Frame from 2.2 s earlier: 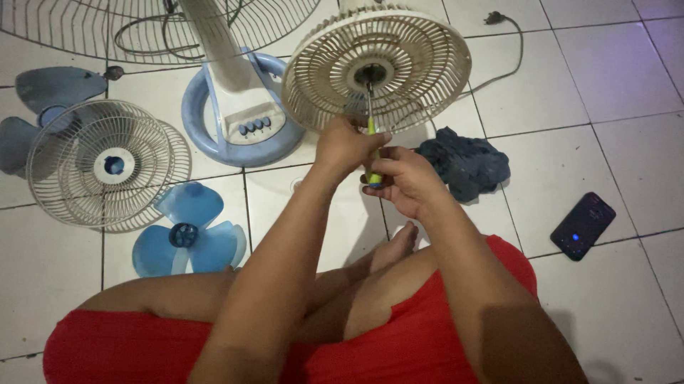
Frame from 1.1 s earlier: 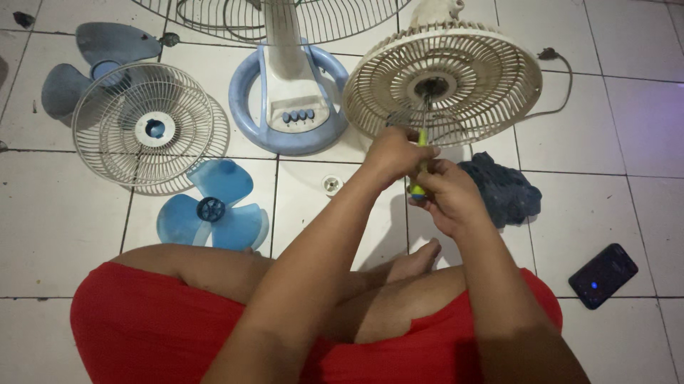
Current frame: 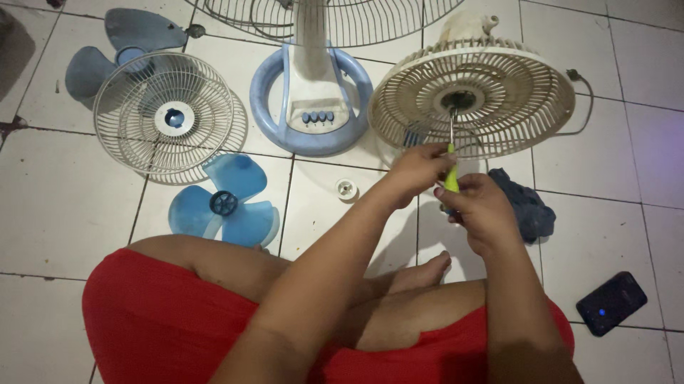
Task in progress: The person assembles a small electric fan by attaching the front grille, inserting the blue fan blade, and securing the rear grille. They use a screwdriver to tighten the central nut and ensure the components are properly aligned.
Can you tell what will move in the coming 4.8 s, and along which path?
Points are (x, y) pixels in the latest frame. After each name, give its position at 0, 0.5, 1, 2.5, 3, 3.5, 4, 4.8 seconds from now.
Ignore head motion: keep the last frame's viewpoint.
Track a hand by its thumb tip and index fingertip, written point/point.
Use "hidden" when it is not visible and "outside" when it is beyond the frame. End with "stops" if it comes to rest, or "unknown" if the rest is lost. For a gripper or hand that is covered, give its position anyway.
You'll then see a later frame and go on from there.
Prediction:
green-handled screwdriver: (452, 162) (451, 164) (447, 161) (443, 157) (454, 155) stops
cream plastic rear fan grille: (469, 99) (469, 99) (469, 99) (487, 99) (490, 97) (484, 95) stops
left hand: (455, 158)/(450, 150) (458, 158)/(453, 144) (457, 166)/(439, 150) (519, 58)/(559, 18) (527, 55)/(558, 34) (517, 57)/(546, 33) (529, 48)/(534, 44) (516, 53)/(534, 41)
right hand: (437, 190)/(450, 181) (462, 184)/(442, 182) (442, 186)/(435, 182) (429, 179)/(437, 180) (447, 173)/(439, 171) (445, 167)/(448, 169) stops

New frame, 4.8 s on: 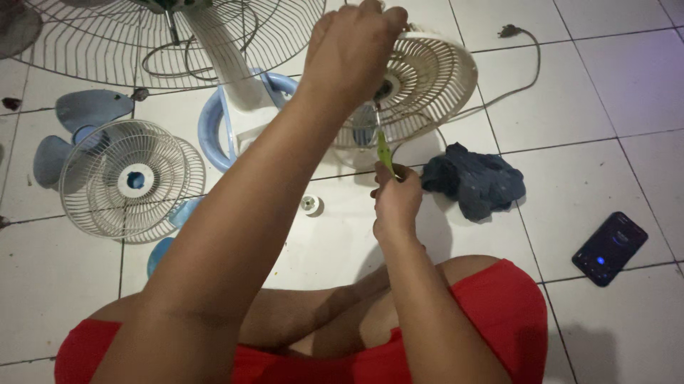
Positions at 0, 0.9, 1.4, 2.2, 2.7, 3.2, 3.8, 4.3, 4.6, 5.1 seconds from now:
green-handled screwdriver: (383, 147) (383, 149) (383, 150) (384, 148) (384, 148) (378, 172) (355, 210) stops
cream plastic rear fan grille: (389, 87) (390, 90) (391, 90) (391, 90) (390, 89) (384, 87) (384, 87) (375, 86) (381, 89) (384, 143)
left hand: (383, 42)/(393, 26) (380, 57)/(389, 33) (378, 48)/(386, 32) (381, 45)/(391, 27) (375, 48)/(388, 20) (364, 52)/(382, 21) (374, 126)/(366, 122) (355, 112)/(374, 109) (359, 116)/(374, 114) (392, 125)/(399, 108)
right hand: (379, 164)/(383, 166) (382, 167)/(385, 168) (383, 164)/(385, 168) (381, 164)/(385, 167) (383, 165)/(384, 168) (370, 185)/(373, 189) (386, 179)/(399, 184) (359, 7)/outside (326, 46)/(343, 7) (327, 54)/(336, 14)

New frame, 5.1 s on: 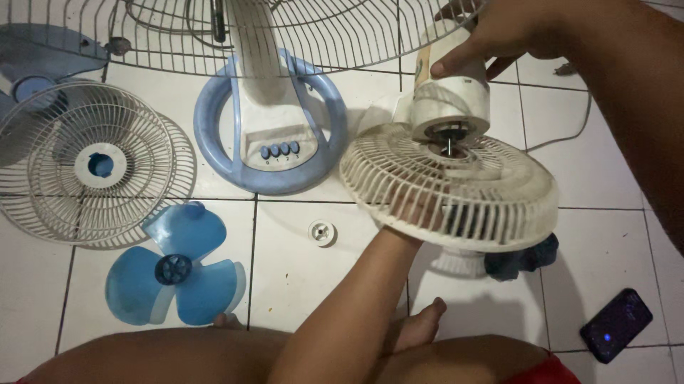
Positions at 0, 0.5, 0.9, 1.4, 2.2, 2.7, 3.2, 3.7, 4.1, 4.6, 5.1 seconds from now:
cream plastic rear fan grille: (449, 183) (447, 191) (429, 208) (427, 222) (436, 204) (436, 204) (476, 221) (442, 235) (430, 242) (429, 242) (423, 255)
left hand: (465, 167)/(474, 146) (461, 170)/(468, 148) (449, 183)/(456, 161) (429, 205)/(435, 181) (428, 208)/(429, 203) (429, 200)/(421, 195) (413, 266)/(400, 266) (415, 208)/(411, 208) (414, 208)/(408, 203) (412, 210)/(406, 207) (425, 213)/(420, 215)
right hand: (436, 75)/(451, 20) (498, 68)/(518, 13) (483, 315)/(473, 227) (504, 310)/(505, 257) (509, 233)/(507, 192) (502, 226)/(509, 194) (541, 223)/(539, 192) (502, 214)/(506, 199) (488, 213)/(495, 209) (485, 211)/(491, 207) (483, 214)/(484, 209)

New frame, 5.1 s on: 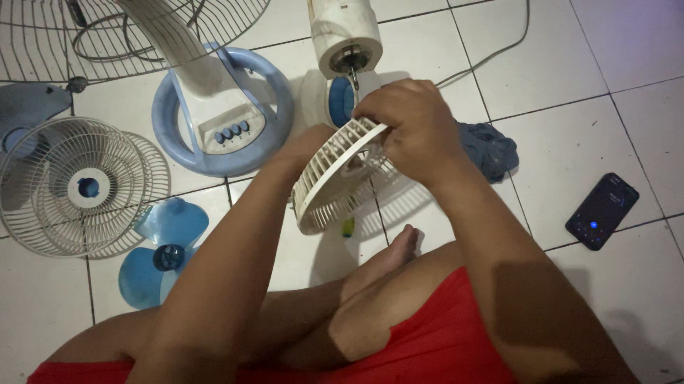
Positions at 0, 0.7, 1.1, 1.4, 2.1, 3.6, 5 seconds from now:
cream plastic rear fan grille: (342, 176) (354, 179) (347, 181) (342, 178) (346, 179) (343, 183) (312, 194)
left hand: (356, 149)/(357, 154) (306, 192)/(342, 167) (297, 187)/(335, 181) (295, 183)/(333, 179) (301, 191)/(337, 181) (294, 195)/(340, 183) (257, 209)/(296, 171)
right hand: (362, 120)/(359, 115) (364, 128)/(368, 101) (351, 189)/(353, 181) (349, 187)/(355, 188) (353, 185)/(355, 188) (353, 186)/(362, 183) (387, 180)/(390, 170)

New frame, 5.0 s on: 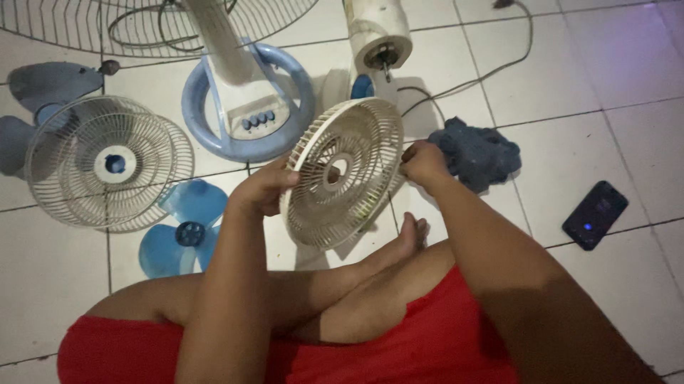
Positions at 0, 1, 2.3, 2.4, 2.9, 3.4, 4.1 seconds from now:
cream plastic rear fan grille: (342, 173) (399, 71) (392, 61) stops
left hand: (296, 180)/(325, 153) (327, 97)/(311, 66) (314, 57)/(313, 49) (309, 53)/(310, 45) (314, 65)/(278, 65) (378, 85)/(379, 83) (378, 60)/(386, 69)
right hand: (401, 173)/(403, 165) (458, 88)/(453, 92) (451, 78)/(448, 86) (448, 76)/(446, 80) (450, 73)/(448, 76) (452, 68)/(449, 70) (445, 71)/(450, 70)

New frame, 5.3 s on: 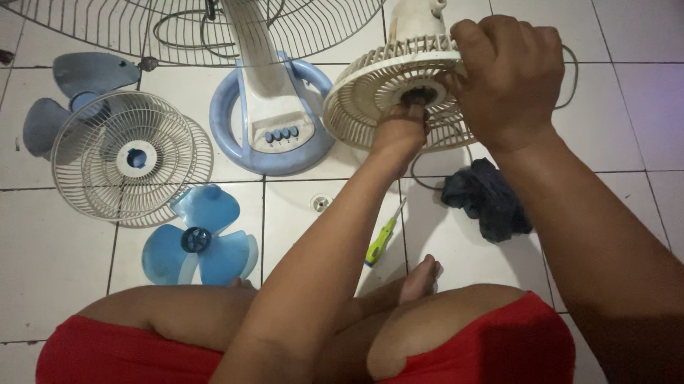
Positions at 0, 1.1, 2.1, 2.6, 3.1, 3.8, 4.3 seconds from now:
green-handled screwdriver: (385, 234) (385, 234) (385, 237) (402, 218) (437, 197) (430, 202) (407, 215)
left hand: (423, 122)/(419, 105) (388, 131)/(394, 131) (388, 174)/(387, 175) (388, 182)/(390, 182) (389, 184)/(384, 176) (390, 174)/(394, 169) (381, 169)/(388, 170)
right hand: (453, 74)/(467, 42) (461, 78)/(472, 30) (381, 232)/(391, 244) (397, 217)/(402, 233) (434, 200)/(436, 212) (428, 208)/(430, 218) (404, 230)/(408, 225)

